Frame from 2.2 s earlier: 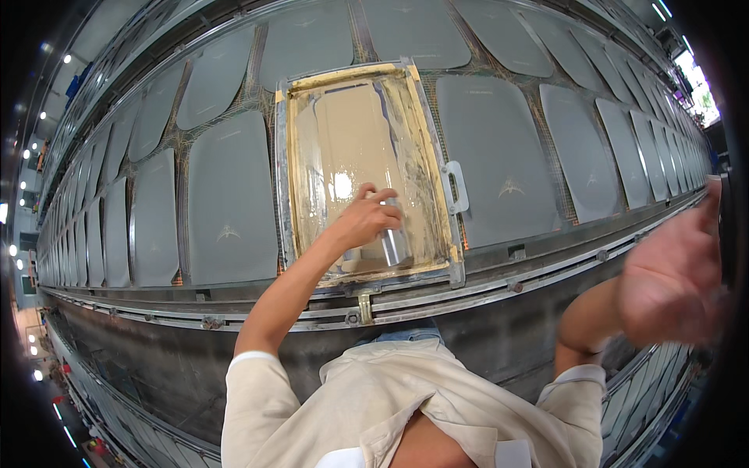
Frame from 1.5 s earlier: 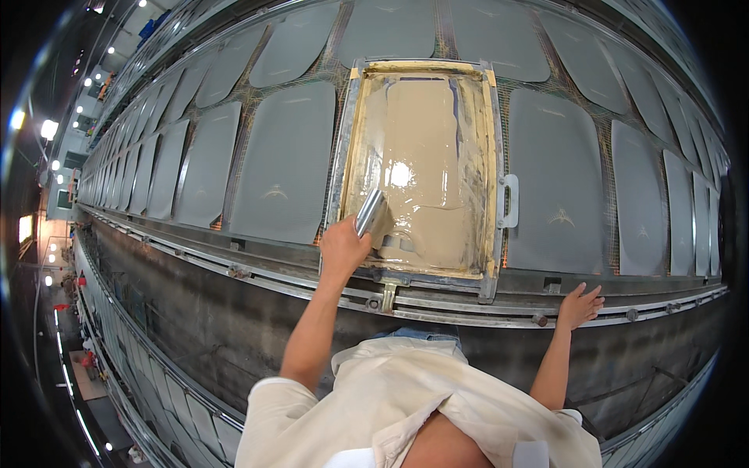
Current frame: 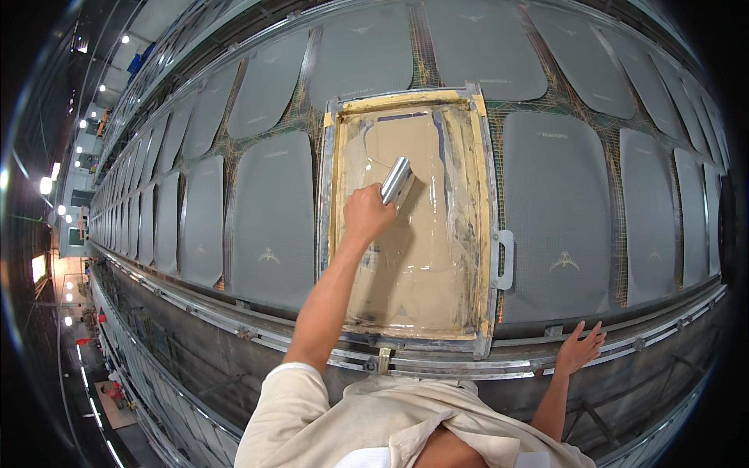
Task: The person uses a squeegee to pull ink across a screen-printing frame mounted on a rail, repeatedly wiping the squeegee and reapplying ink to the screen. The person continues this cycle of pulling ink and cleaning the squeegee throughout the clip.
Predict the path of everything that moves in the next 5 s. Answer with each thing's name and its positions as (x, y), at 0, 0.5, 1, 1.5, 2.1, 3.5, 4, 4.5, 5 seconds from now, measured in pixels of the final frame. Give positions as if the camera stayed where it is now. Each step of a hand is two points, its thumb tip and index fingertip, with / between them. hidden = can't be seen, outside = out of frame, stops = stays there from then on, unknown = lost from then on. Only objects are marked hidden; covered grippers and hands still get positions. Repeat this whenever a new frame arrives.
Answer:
metal-handled squeegee: (393, 185) (391, 143) (393, 112) (401, 141) (405, 309) (412, 285) (411, 303) (301, 285) (273, 312)
screen-printing frame: (406, 214) (406, 214) (406, 214) (406, 214) (406, 214) (406, 214) (410, 216) (315, 210) (293, 219)
left hand: (387, 202)/(379, 198) (387, 163)/(377, 158) (385, 123)/(386, 110) (392, 152)/(393, 139) (391, 311)/(393, 305) (395, 289)/(398, 280) (391, 301)/(393, 297) (290, 289)/(293, 283) (263, 317)/(264, 307)
right hand: (583, 324)/(600, 323) (589, 326)/(606, 326) (403, 120)/(405, 104) (415, 147)/(417, 139) (422, 313)/(422, 304) (423, 292)/(426, 282) (512, 212)/(517, 218) (389, 211)/(397, 213) (353, 215)/(364, 217)

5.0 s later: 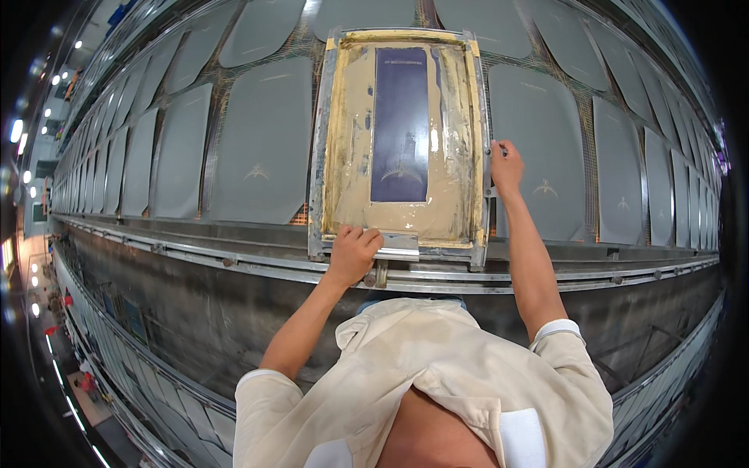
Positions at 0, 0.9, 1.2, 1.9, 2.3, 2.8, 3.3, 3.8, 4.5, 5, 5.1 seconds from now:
metal-handled squeegee: (390, 246) (405, 43) (405, 53) (407, 215) (411, 73) (409, 47) (414, 197) (414, 215) (330, 218) (335, 218) (332, 181)
screen-printing frame: (401, 140) (405, 140) (405, 140) (405, 140) (405, 140) (405, 140) (405, 140) (405, 146) (339, 123) (348, 134) (345, 136)
left hand: (369, 255)/(379, 240) (394, 51)/(392, 42) (395, 62)/(394, 53) (392, 222)/(394, 211) (399, 80)/(399, 72) (398, 56)/(397, 48) (394, 204)/(399, 193) (392, 217)/(397, 209) (311, 229)/(316, 217) (311, 225)/(321, 209) (309, 188)/(318, 176)
right hand: (494, 141)/(497, 147) (418, 52)/(419, 44) (415, 62)/(418, 55) (422, 221)/(426, 214) (422, 81)/(427, 75) (419, 56)/(420, 49) (426, 205)/(430, 195) (495, 144)/(503, 147) (437, 121)/(444, 123) (438, 132)/(445, 135) (436, 137)/(443, 140)

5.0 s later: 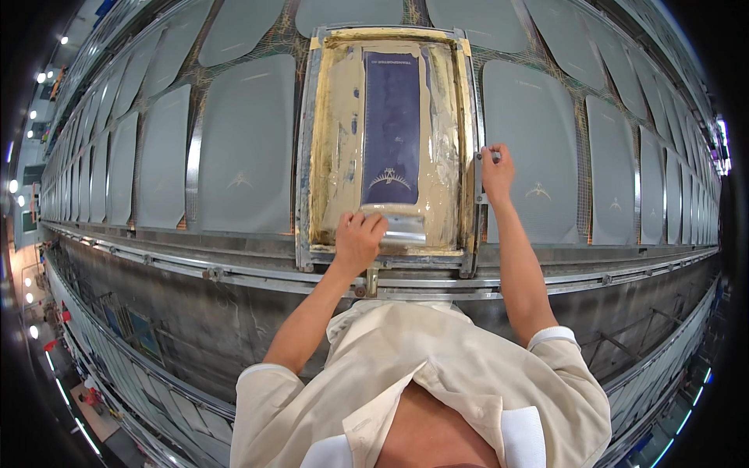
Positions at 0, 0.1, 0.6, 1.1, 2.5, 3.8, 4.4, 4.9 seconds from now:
metal-handled squeegee: (397, 230) (393, 195) (394, 44) (393, 67) (394, 40) (365, 221) (246, 246) (250, 145)
screen-printing frame: (391, 143) (388, 145) (388, 145) (388, 145) (388, 145) (365, 134) (259, 143) (268, 144)
left hand: (371, 237)/(384, 223) (369, 202)/(380, 191) (378, 55)/(376, 46) (383, 79)/(380, 67) (384, 51)/(382, 41) (341, 227)/(347, 217) (233, 250)/(235, 241) (233, 152)/(239, 141)
right hand: (484, 149)/(488, 151) (482, 154)/(486, 155) (408, 48)/(410, 32) (405, 78)/(410, 71) (405, 52)/(406, 43) (470, 131)/(471, 141) (334, 129)/(344, 133) (335, 138)/(348, 141)

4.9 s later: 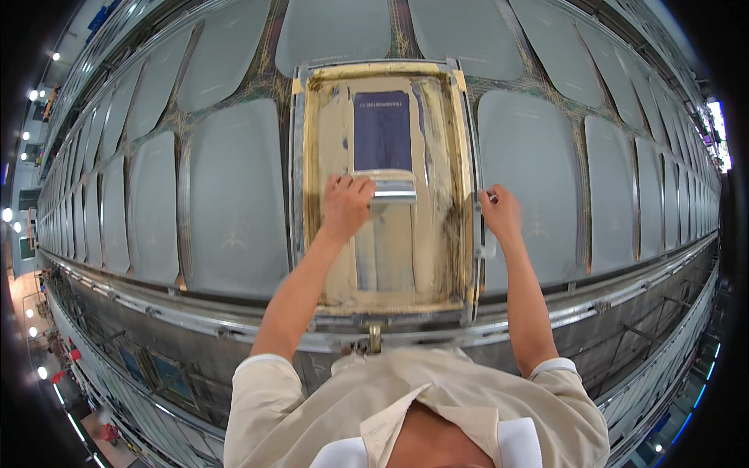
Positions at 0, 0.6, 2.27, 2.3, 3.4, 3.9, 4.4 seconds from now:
metal-handled squeegee: (386, 192) (383, 71) (387, 77) (387, 82) (397, 284) (257, 280) (250, 299)
screen-printing frame: (384, 187) (384, 187) (384, 187) (384, 187) (390, 189) (261, 184) (256, 197)
left hand: (359, 198)/(372, 186) (373, 85)/(368, 77) (373, 89)/(372, 81) (373, 93)/(372, 85) (371, 287)/(377, 281) (243, 283)/(244, 277) (237, 299)/(239, 292)
right hand: (480, 190)/(487, 192) (397, 82)/(402, 73) (400, 87)/(403, 81) (401, 91)/(404, 84) (494, 178)/(498, 187) (354, 181)/(363, 186) (331, 185)/(342, 189)

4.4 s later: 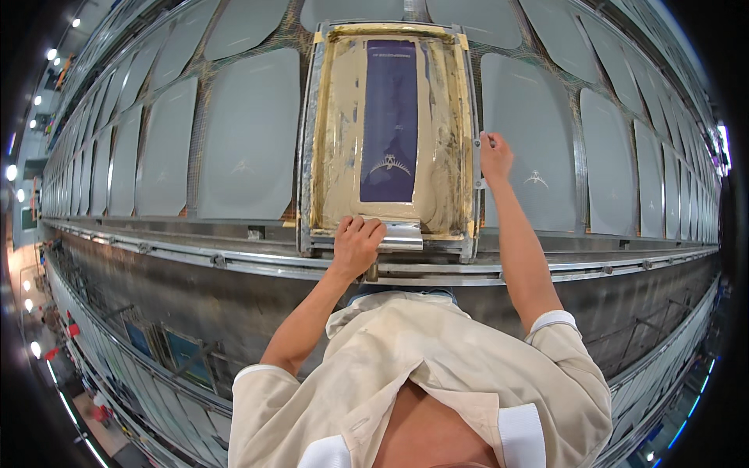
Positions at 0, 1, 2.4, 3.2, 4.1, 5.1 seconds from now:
metal-handled squeegee: (393, 236) (397, 38) (399, 32) (401, 202) (349, 211) (250, 175)
screen-printing frame: (391, 135) (392, 133) (392, 133) (392, 133) (353, 119) (277, 138)
left hand: (371, 239)/(381, 229) (386, 46)/(383, 38) (387, 42)/(387, 33) (383, 205)/(386, 196) (323, 216)/(328, 206) (235, 180)/(238, 172)
right hand: (482, 132)/(485, 138) (406, 48)/(411, 42) (410, 44)/(411, 36) (415, 209)/(415, 197) (455, 113)/(460, 120) (341, 136)/(351, 140)

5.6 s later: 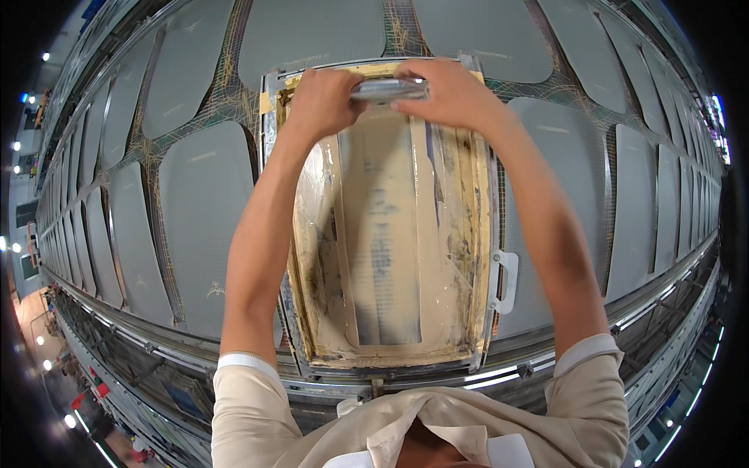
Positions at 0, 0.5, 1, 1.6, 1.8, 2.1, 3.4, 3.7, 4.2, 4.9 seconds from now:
metal-handled squeegee: (384, 90) (385, 152) (395, 330) (376, 75) (379, 74) (390, 162) (274, 334) (242, 350) (225, 293) (209, 117)
screen-printing frame: (383, 216) (383, 216) (383, 216) (383, 216) (383, 216) (383, 216) (265, 220) (227, 236) (238, 229) (238, 229)
left hand: (360, 106)/(358, 90) (370, 169)/(363, 157) (374, 336)/(381, 329) (364, 93)/(359, 74) (366, 91)/(360, 72) (374, 179)/(371, 164) (257, 336)/(259, 330) (232, 353)/(230, 347) (212, 293)/(212, 287) (203, 134)/(202, 121)
right hand: (398, 107)/(401, 78) (401, 168)/(409, 154) (412, 332)/(415, 325) (390, 93)/(393, 74) (389, 91)/(392, 73) (405, 176)/(407, 164) (374, 229)/(388, 226) (306, 233)/(320, 234) (321, 238)/(334, 238) (220, 127)/(223, 112)

